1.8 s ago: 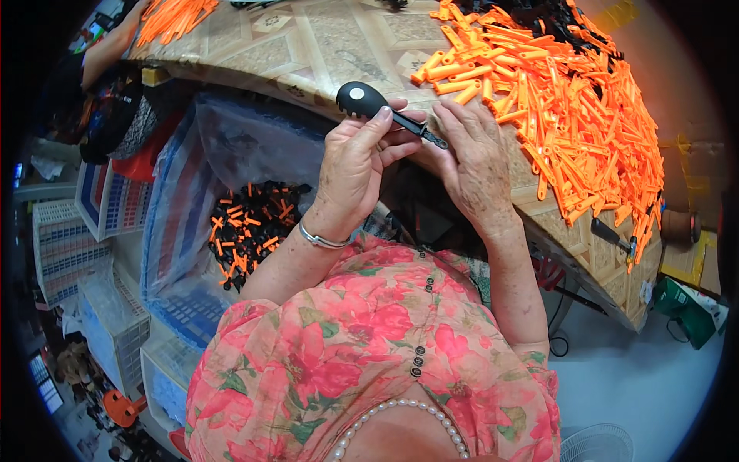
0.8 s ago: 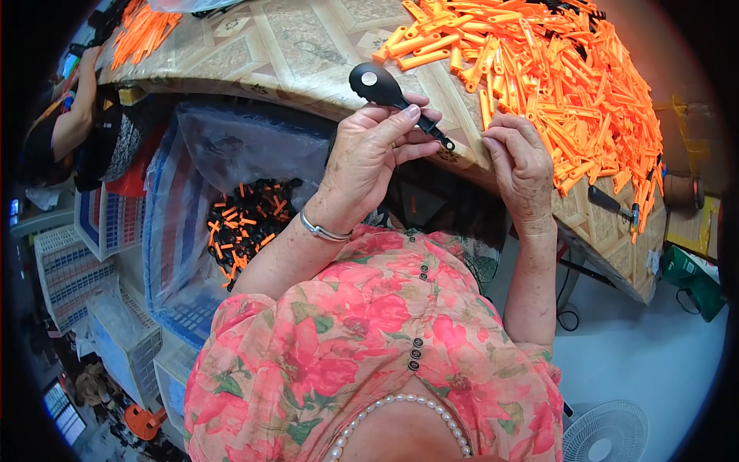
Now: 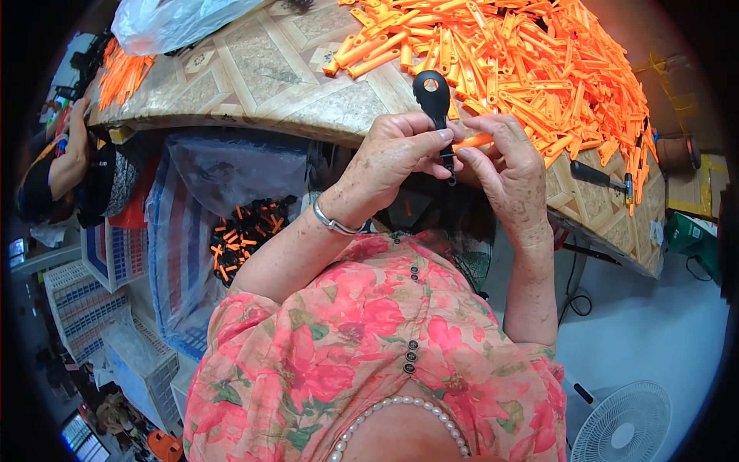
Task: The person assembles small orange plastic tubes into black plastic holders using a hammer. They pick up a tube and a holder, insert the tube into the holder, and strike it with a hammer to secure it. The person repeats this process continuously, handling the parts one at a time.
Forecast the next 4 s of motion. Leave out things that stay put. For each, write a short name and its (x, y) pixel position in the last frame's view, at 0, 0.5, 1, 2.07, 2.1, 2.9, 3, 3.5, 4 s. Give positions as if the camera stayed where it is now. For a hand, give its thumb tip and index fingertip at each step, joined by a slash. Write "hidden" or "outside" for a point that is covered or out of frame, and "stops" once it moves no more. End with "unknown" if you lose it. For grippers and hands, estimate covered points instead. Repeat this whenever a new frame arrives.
black pasta spoon: (439, 118) (426, 104) (427, 123) (429, 129) (430, 129) (416, 138) (415, 135) (425, 141) (419, 191)
flat orange handle half: (475, 141) (506, 154) (480, 156) (474, 167) (474, 167) (487, 189) (484, 189) (467, 184) (434, 185)
left hand: (453, 131)/(463, 138) (434, 115)/(450, 112) (448, 141)/(459, 132) (458, 150)/(467, 142) (458, 151)/(467, 142) (462, 186)/(467, 162) (462, 185)/(465, 163) (448, 192)/(457, 175) (425, 195)/(438, 207)
right hand: (468, 150)/(471, 127) (504, 154)/(508, 150) (478, 165)/(485, 143) (473, 172)/(480, 152) (474, 172)/(480, 153) (467, 185)/(478, 174) (467, 185)/(474, 177) (467, 185)/(468, 190) (447, 182)/(450, 175)

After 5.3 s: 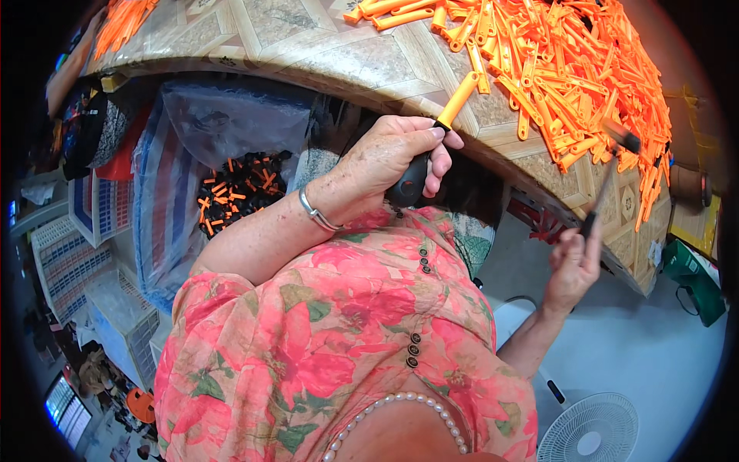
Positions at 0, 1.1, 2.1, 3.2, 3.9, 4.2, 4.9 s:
black pasta spoon: (420, 164) (423, 157) (424, 158) (494, 160) (359, 54) (332, 53) (357, 57)
flat orange handle half: (458, 99) (459, 94) (459, 96) (525, 173) (432, 101) (410, 95) (426, 101)
small black-handled hammer: (604, 187) (494, 154) (499, 169) (605, 186) stops
rounded orange handle half: hidden (456, 42) (456, 42) (456, 42) (456, 42) (457, 41) (474, 88)
left hand: (442, 130)/(457, 147) (443, 125)/(454, 144) (446, 124)/(456, 146) (460, 164)/(484, 142) (388, 73)/(408, 63) (362, 66)/(377, 54) (384, 71)/(401, 63)
right hand: (577, 233)/(593, 209) (511, 215)/(514, 175) (503, 228)/(509, 191) (545, 176)/(537, 150) (453, 107)/(442, 97) (460, 53)/(474, 41) (481, 100)/(489, 77)

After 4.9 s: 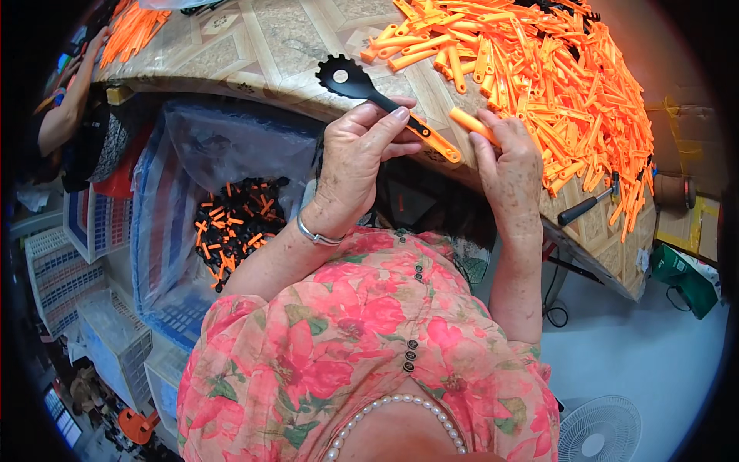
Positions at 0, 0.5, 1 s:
black pasta spoon: (373, 96) (395, 106) (403, 108)
flat orange handle half: (434, 139) (453, 135) (465, 143)
rounded orange handle half: (473, 125) (458, 148) (469, 150)
left hand: (399, 111)/(411, 103) (423, 123)/(436, 114) (433, 129)/(444, 116)
right hand: (480, 135)/(487, 113) (466, 162)/(469, 137) (476, 164)/(483, 142)

